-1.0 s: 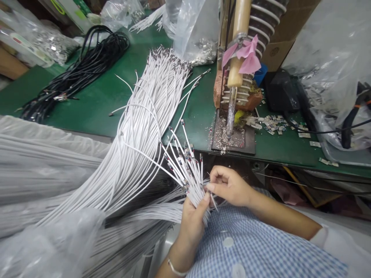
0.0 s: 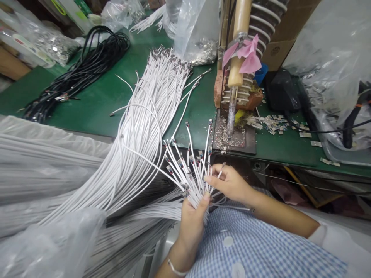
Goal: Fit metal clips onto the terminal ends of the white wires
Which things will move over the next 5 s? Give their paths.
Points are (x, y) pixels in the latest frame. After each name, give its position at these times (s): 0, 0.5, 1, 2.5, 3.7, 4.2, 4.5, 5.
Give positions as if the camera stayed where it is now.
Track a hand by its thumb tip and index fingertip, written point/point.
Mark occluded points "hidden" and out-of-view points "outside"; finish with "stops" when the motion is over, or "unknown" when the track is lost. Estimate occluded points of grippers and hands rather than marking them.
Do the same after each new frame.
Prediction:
bunch of white wires with metal connector ends: (195, 184) (183, 189) (184, 192) (193, 187) (192, 189) (195, 191) stops
left hand: (207, 194)/(207, 193) (193, 189)/(192, 186) (192, 190)/(191, 187) (208, 194)/(205, 186) (204, 192)/(203, 187) (208, 195)/(204, 192) stops
right hand: (204, 179)/(211, 182) (203, 185)/(210, 189) (213, 194)/(211, 199) (208, 173)/(210, 181) (199, 186)/(207, 186) (201, 161)/(203, 170) (203, 162)/(205, 173) (204, 163)/(206, 174)

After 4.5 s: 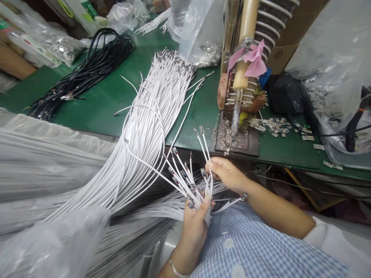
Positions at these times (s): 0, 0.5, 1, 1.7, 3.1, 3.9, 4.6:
left hand: (209, 196)/(205, 194) (207, 197)/(204, 194) (206, 196)/(203, 193) (206, 195)/(202, 193) (207, 196)/(204, 194) (207, 194)/(201, 187) (204, 194)/(202, 190)
right hand: (206, 162)/(208, 174) (207, 164)/(209, 174) (207, 165)/(209, 175) (200, 175)/(202, 175) (201, 175)/(204, 176) (196, 187)/(201, 187) (196, 182)/(205, 186)

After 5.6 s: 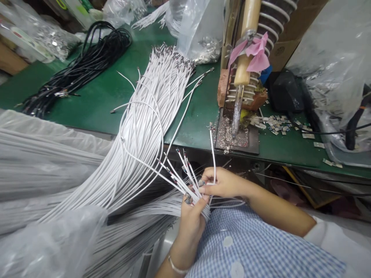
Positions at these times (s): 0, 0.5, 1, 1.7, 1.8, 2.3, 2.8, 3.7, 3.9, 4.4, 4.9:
left hand: (208, 195)/(200, 187) (206, 193)/(200, 185) (205, 192)/(201, 186) (204, 192)/(199, 188) (205, 192)/(199, 186) (207, 194)/(200, 185) (205, 193)/(201, 185) (207, 195)/(202, 189) (206, 194)/(203, 187) (207, 195)/(207, 190) (205, 197)/(205, 191)
right hand: (201, 190)/(206, 188) (202, 185)/(207, 188) (203, 184)/(206, 187) (200, 183)/(209, 187) (200, 184)/(209, 186) (199, 192)/(204, 188) (204, 186)/(206, 188) (197, 181)/(206, 183) (198, 182)/(206, 182) (198, 177)/(206, 182) (199, 177)/(203, 185)

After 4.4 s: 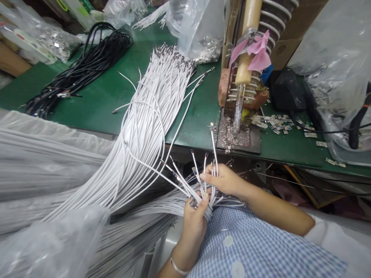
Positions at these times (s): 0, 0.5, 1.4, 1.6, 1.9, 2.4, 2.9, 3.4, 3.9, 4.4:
bunch of white wires with metal connector ends: (198, 195) (197, 196) (195, 197) (195, 197) (196, 197) (195, 196) (195, 196) (196, 196) (193, 194) (191, 182)
left hand: (208, 194)/(208, 189) (206, 196)/(207, 191) (203, 195)/(204, 189) (203, 196)/(204, 191) (204, 198)/(204, 192) (203, 196)/(203, 190) (206, 197)/(205, 193) (206, 196)/(208, 195) (203, 194)/(204, 193) (208, 181)/(207, 185)
right hand: (199, 177)/(207, 181) (200, 176)/(204, 185) (202, 189)/(209, 189) (204, 189)/(208, 189) (198, 190)/(202, 190) (199, 192)/(208, 190) (203, 189)/(207, 190) (202, 185)/(207, 190) (207, 184)/(211, 188) (260, 178)/(257, 188)

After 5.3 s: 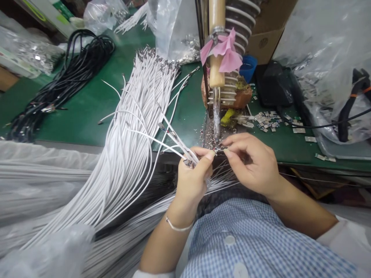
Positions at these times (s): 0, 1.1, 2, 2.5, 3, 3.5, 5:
bunch of white wires with metal connector ends: (188, 157) (193, 173) (189, 190) (205, 193) (208, 223) (199, 227) (197, 208)
left hand: (215, 154)/(210, 159) (216, 170)/(214, 175) (199, 185)/(206, 190) (216, 195)/(214, 203) (222, 218)/(230, 231) (201, 207)/(211, 214) (216, 201)/(217, 203)
right hand: (230, 154)/(229, 157) (234, 170)/(233, 173) (212, 185)/(210, 186) (207, 199)/(207, 190) (209, 212)/(213, 210) (215, 229)/(221, 224) (215, 191)/(217, 190)

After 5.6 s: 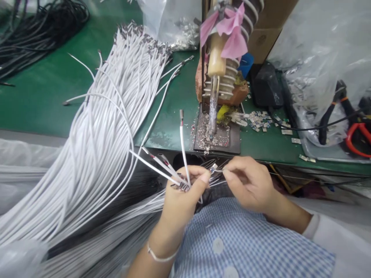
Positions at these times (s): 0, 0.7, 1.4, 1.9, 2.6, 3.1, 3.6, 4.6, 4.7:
bunch of white wires with metal connector ends: (181, 182) (179, 158) (181, 160) (188, 192) (206, 211) (199, 209) (204, 212) (180, 194) (177, 194)
left hand: (206, 176)/(207, 177) (206, 151)/(205, 153) (206, 153)/(207, 154) (213, 188)/(214, 190) (222, 209)/(227, 212) (213, 203)/(218, 214) (217, 204)/(225, 208) (188, 183)/(197, 186) (184, 184)/(193, 187)
right hand: (227, 174)/(222, 174) (225, 155)/(220, 158) (226, 157)/(223, 159) (230, 181)/(228, 183) (239, 171)/(233, 176) (267, 162)/(245, 163) (234, 177)/(232, 182) (230, 179)/(237, 189) (238, 173)/(239, 178)

